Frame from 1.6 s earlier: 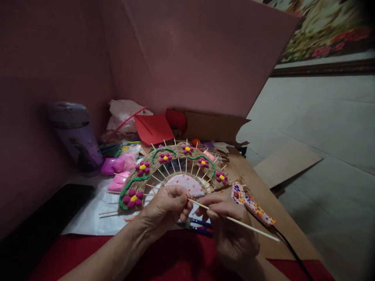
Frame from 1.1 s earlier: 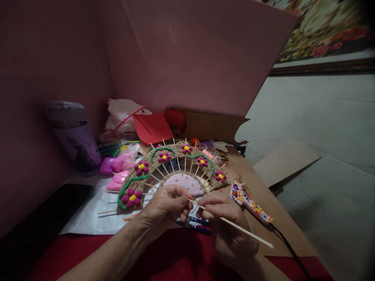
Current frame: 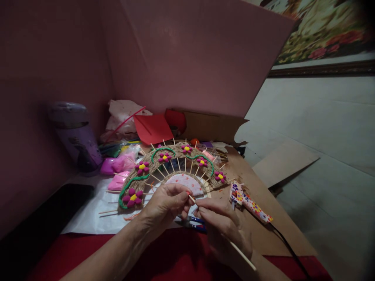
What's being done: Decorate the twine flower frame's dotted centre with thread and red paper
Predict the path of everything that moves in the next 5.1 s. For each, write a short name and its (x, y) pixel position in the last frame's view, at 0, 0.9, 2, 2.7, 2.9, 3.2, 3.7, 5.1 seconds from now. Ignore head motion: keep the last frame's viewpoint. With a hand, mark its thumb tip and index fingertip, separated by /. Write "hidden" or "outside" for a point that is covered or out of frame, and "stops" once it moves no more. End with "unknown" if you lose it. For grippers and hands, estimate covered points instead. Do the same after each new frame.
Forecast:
long wooden skewer: (224, 234) (219, 240) (215, 239) (194, 196) (192, 194) (191, 196) (193, 200) (192, 203)
small red-orange thread tuft: (189, 193) (191, 198) (191, 198) (178, 180) (181, 187) (187, 192) (188, 197) (189, 195)
left hand: (192, 193)/(190, 197) (193, 197)/(190, 200) (196, 198)/(191, 202) (180, 181)/(178, 183) (182, 187)/(181, 185) (187, 194)/(187, 190) (191, 202)/(197, 197) (191, 200)/(192, 198)
right hand: (206, 217)/(199, 213) (203, 222)/(198, 220) (198, 219)/(190, 217) (200, 203)/(195, 205) (198, 197)/(193, 209) (195, 196)/(191, 208) (193, 199)/(189, 213) (193, 203)/(191, 217)

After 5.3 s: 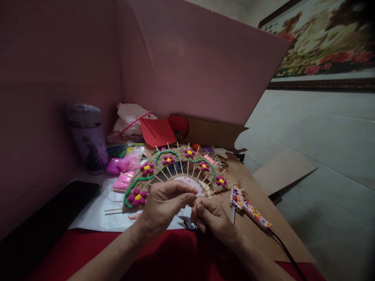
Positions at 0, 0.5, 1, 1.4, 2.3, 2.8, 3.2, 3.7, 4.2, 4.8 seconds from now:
long wooden skewer: (196, 204) hidden hidden hidden hidden hidden hidden hidden (201, 186) (240, 219)
small red-orange thread tuft: (195, 193) (194, 192) (194, 191) (196, 193) (196, 195) (196, 194) (196, 193) (194, 193) (186, 184) (191, 190)
left hand: (197, 196)/(197, 194) (196, 195)/(196, 190) (196, 195)/(198, 192) (197, 197)/(200, 195) (201, 200)/(200, 203) (198, 197)/(199, 196) (197, 196)/(198, 195) (196, 195)/(197, 196) (188, 186)/(188, 185) (192, 191)/(194, 191)
right hand: (198, 204)/(194, 219) (197, 203)/(196, 209) (197, 202)/(195, 210) (196, 203)/(195, 210) (197, 205)/(196, 212) (197, 204)/(197, 213) (195, 205)/(193, 216) (191, 205)/(192, 215) (201, 193)/(198, 186) (221, 211)/(215, 204)

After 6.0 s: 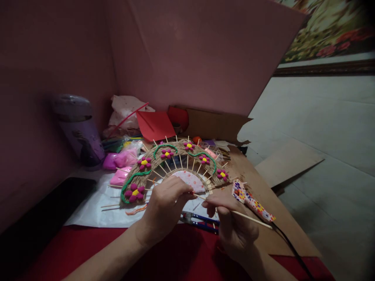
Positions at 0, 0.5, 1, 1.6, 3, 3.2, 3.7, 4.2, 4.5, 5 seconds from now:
long wooden skewer: (234, 211) (226, 206) (226, 200) (225, 201) (212, 201) hidden hidden hidden hidden hidden
small red-orange thread tuft: hidden hidden hidden hidden (191, 187) (192, 188) (194, 189) (198, 193) (199, 195) (197, 192)
left hand: (194, 193)/(194, 195) (196, 196)/(196, 200) (198, 196)/(198, 202) (198, 198)/(199, 202) (193, 190)/(194, 190) (195, 192)/(194, 189) (196, 190)/(198, 193) (200, 191)/(199, 209) (200, 193)/(198, 205) (200, 191)/(195, 206)
right hand: (217, 208)/(208, 203) (209, 205)/(202, 202) (212, 201)/(204, 198) (210, 202)/(202, 200) (210, 186)/(209, 188) (207, 198)/(205, 204) (206, 191)/(200, 185) (202, 200)/(197, 195) (201, 198)/(199, 194) (201, 199)/(196, 197)

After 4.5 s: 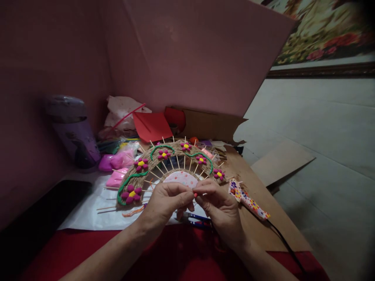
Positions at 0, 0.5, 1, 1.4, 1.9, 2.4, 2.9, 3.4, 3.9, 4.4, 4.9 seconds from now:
orange thread bundle: (132, 213) (132, 213) (132, 213) (132, 213) (137, 206) (140, 201) (143, 197) (156, 207) (165, 216) (168, 221) (170, 226)
thin orange thread strand: hidden hidden hidden hidden hidden hidden hidden hidden hidden (169, 200) (175, 190)
left hand: (196, 193)/(195, 205) (196, 191)/(191, 206) (195, 189)/(193, 205) (194, 187)/(192, 204) (176, 173)/(176, 174) (151, 177)/(150, 173) (143, 184)/(144, 180) (156, 198)/(160, 197) (162, 215)/(169, 217) (171, 199)/(170, 204) (179, 192)/(176, 197)
right hand: (198, 197)/(195, 194) (197, 199)/(193, 196) (199, 199)/(194, 195) (197, 198)/(189, 194) (195, 191)/(189, 188) (159, 191)/(157, 193) (153, 189)/(152, 195) (169, 187)/(169, 187) (173, 193)/(178, 198) (172, 199)/(173, 202) (176, 192)/(176, 195)

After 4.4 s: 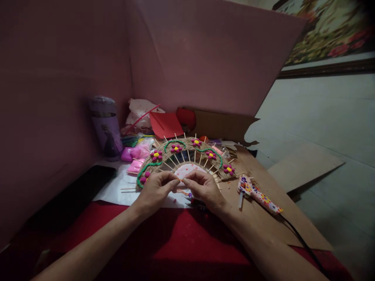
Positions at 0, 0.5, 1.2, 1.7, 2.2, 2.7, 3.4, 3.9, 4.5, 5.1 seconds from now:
blue thread snips: (198, 203) (198, 203) (198, 203) (198, 203) (198, 203) (198, 203) (198, 203) (207, 206) (210, 203) (214, 194)
thin orange thread strand: (181, 181) (187, 173) (192, 170) (197, 172) (196, 167) (201, 164) hidden hidden hidden (185, 188)
left hand: (183, 181)/(182, 186) (190, 174)/(188, 180) (201, 183)/(201, 165) (196, 175)/(192, 180) (197, 175)/(194, 166) (182, 163)/(181, 166) (188, 226)/(193, 240) (187, 182)/(190, 184) (201, 192)/(199, 198) (175, 184)/(171, 195)
right hand: (184, 180)/(185, 183) (188, 174)/(188, 177) (195, 170)/(195, 174) (221, 153)/(218, 155) (219, 157)/(199, 167) (240, 150)/(226, 163) (212, 214)/(212, 211) (226, 214)/(218, 215) (236, 224)/(224, 220) (210, 196)/(206, 198)

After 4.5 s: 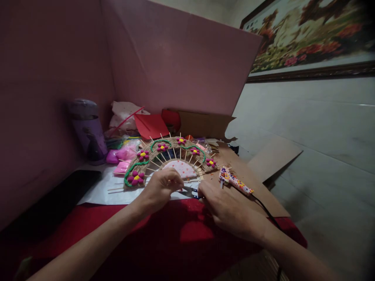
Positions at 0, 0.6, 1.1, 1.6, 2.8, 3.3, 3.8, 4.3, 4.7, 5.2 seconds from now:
blue thread snips: (193, 192) (197, 185) (181, 185) (187, 160) (190, 166) (180, 174) (189, 165) (192, 164) (190, 159) (180, 168)
thin orange thread strand: hidden (171, 182) (167, 182) (181, 170) (176, 164) (169, 162) (171, 171) (176, 170) (179, 167) (175, 163)
left hand: (184, 182)/(183, 188) (161, 179)/(158, 189) (159, 182)/(163, 186) (182, 172)/(180, 176) (175, 161)/(171, 172) (172, 159)/(169, 166) (170, 170)/(173, 164) (181, 170)/(180, 173) (179, 165)/(177, 173) (175, 164)/(175, 168)
right hand: (215, 206)/(205, 204) (194, 187)/(191, 190) (180, 191)/(179, 192) (181, 164)/(189, 169) (190, 157)/(184, 166) (180, 169)/(175, 183) (178, 170)/(180, 174) (178, 167)/(179, 175) (192, 161)/(185, 167) (180, 169)/(176, 170)

